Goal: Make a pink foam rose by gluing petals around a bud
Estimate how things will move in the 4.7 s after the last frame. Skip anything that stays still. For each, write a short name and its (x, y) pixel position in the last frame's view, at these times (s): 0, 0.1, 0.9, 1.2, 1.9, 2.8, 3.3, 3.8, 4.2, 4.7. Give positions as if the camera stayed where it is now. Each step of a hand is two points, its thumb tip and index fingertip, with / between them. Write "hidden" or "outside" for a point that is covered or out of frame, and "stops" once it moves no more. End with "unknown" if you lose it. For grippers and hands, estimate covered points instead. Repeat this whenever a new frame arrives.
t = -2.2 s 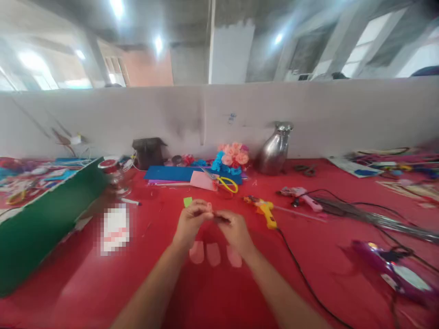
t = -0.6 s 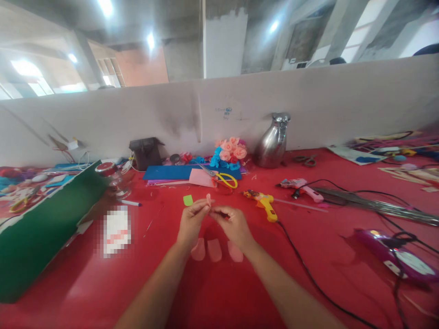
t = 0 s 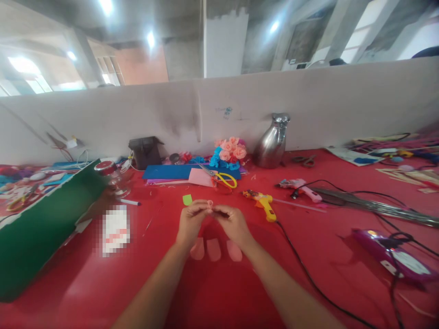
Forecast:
pink foam rose bud on stem: (209, 206) (209, 206) (189, 194) (187, 193) (204, 197) (205, 200) (207, 202) (212, 205) (203, 199) (208, 203)
left hand: (212, 210)/(212, 208) (212, 210)/(212, 209) (195, 198)/(195, 203) (190, 196)/(188, 201) (205, 204)/(204, 208) (210, 209)/(209, 212) (212, 210)/(211, 213) (215, 215)/(215, 217) (207, 208)/(207, 211) (207, 211)/(208, 212)
right hand: (210, 211)/(205, 208) (210, 212)/(205, 208) (210, 213)/(207, 210) (205, 226)/(202, 226) (215, 248)/(209, 241) (221, 247)/(215, 253) (227, 252)/(215, 255) (224, 250)/(213, 253) (199, 247)/(191, 226) (191, 255)/(185, 238)

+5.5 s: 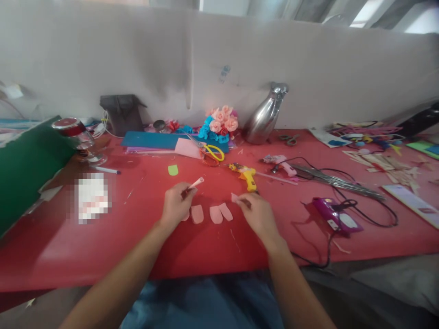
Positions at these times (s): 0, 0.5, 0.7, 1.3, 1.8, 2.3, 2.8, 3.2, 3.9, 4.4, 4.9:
pink foam rose bud on stem: (197, 183) (201, 186) (203, 186) (202, 187) (193, 178) (189, 173) (190, 173) (192, 174) (182, 171) (185, 172) (185, 173)
pink foam petal: (235, 198) (218, 212) (218, 213) (217, 212) (216, 213) stops
left hand: (194, 188)/(195, 192) (196, 190)/(197, 194) (197, 191)/(196, 196) (200, 194)/(199, 199) (195, 186)/(195, 189) (187, 176)/(190, 187) (189, 178)/(189, 183) (190, 181)/(193, 177) (181, 177)/(181, 178) (183, 178)/(184, 181) (183, 179)/(184, 182)
right hand: (239, 200)/(237, 202) (224, 219)/(218, 221) (224, 222)/(215, 217) (219, 221)/(214, 215) (216, 211)/(213, 201) (190, 178)/(186, 176) (191, 179)/(189, 178) (194, 180)/(191, 181) (188, 205)/(186, 205) (193, 209)/(188, 213) (192, 211)/(185, 219)

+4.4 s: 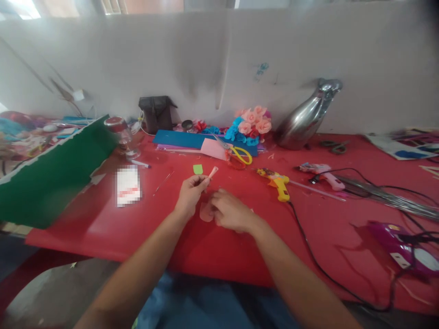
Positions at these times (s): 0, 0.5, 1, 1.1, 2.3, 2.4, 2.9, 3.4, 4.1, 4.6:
pink foam rose bud on stem: (212, 174) (212, 174) (212, 174) (212, 174) (210, 174) (216, 171) (217, 168) (221, 178) stops
yellow hot glue gun: (280, 184) (280, 184) (280, 184) (280, 184) (280, 184) (280, 184) (282, 177) (283, 175) (257, 184) (251, 185)
pink foam petal: (206, 212) (206, 212) (206, 211) (206, 211) (243, 178) (244, 177) (233, 180) stops
left hand: (210, 179)/(210, 182) (210, 180)/(210, 183) (210, 179)/(209, 183) (209, 179)/(210, 182) (217, 187)/(214, 182) (224, 176)/(221, 183) (230, 178)/(223, 180) (219, 186)/(217, 188) (217, 187)/(216, 183) (219, 188)/(216, 183)
right hand: (217, 211)/(211, 215) (216, 214)/(208, 220) (216, 213)/(209, 219) (216, 212)/(209, 215) (238, 182)/(235, 182) (239, 181)/(235, 181) (275, 177)/(278, 178) (276, 187)/(274, 181) (249, 188)/(249, 191) (246, 192)/(244, 187)

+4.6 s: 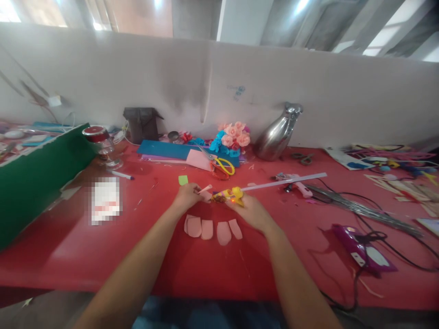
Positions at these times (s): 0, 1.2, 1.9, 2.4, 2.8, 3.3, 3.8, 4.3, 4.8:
pink foam rose bud on stem: (205, 189) (207, 190) (206, 189) (211, 188) (215, 196) (212, 178) (214, 180) stops
yellow hot glue gun: (233, 195) (233, 192) (262, 186) (266, 192) stops
pink foam petal: (206, 196) (206, 196) (206, 196) (206, 196) (211, 201) (237, 179) (241, 176) (241, 176) (235, 175)
left hand: (204, 198)/(201, 194) (207, 195)/(202, 196) (202, 194)/(202, 196) (207, 195)/(208, 189) (208, 202)/(212, 192) (209, 184)/(209, 187) (214, 186)/(214, 190) stops
right hand: (228, 202)/(227, 197) (228, 198)/(229, 196) (255, 186)/(257, 194) (224, 186)/(222, 180) (216, 196)/(211, 193) (231, 177)/(227, 178) (228, 176)/(226, 177) (226, 176)/(224, 176) (223, 178)/(222, 178)

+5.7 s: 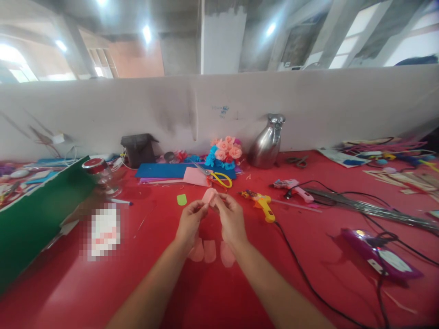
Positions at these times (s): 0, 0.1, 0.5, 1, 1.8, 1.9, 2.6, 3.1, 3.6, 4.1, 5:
right hand: (215, 194)/(214, 196) (215, 194)/(214, 196) (218, 200)/(215, 197) (211, 205)/(209, 202) (211, 204)/(210, 201) (211, 204)/(210, 201) (210, 202)/(210, 201) stops

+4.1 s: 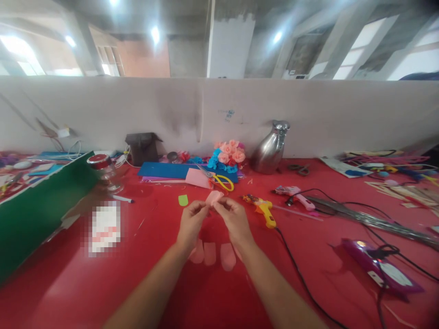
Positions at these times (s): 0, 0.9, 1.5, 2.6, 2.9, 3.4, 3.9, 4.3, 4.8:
pink foam rose bud on stem: (213, 198) (215, 199) (213, 199) (208, 195) (208, 195) (206, 195) stops
yellow hot glue gun: (264, 209) (264, 209) (264, 209) (264, 209) (264, 209) (263, 208) (258, 203) (266, 198) (237, 208)
pink foam petal: (215, 197) (217, 198) (214, 198) (208, 194) (209, 194) (207, 194) stops
left hand: (209, 207)/(211, 208) (212, 206)/(211, 208) (213, 207)/(212, 209) (209, 206)/(209, 207) (210, 207)/(206, 204) (208, 207)/(205, 204) stops
right hand: (214, 202)/(214, 204) (214, 203)/(213, 202) (213, 204)/(211, 203) (212, 204)/(211, 205) (209, 207)/(207, 208) (265, 212)/(269, 216) (263, 214)/(262, 211) (255, 205)/(257, 201) (230, 215)/(236, 224)

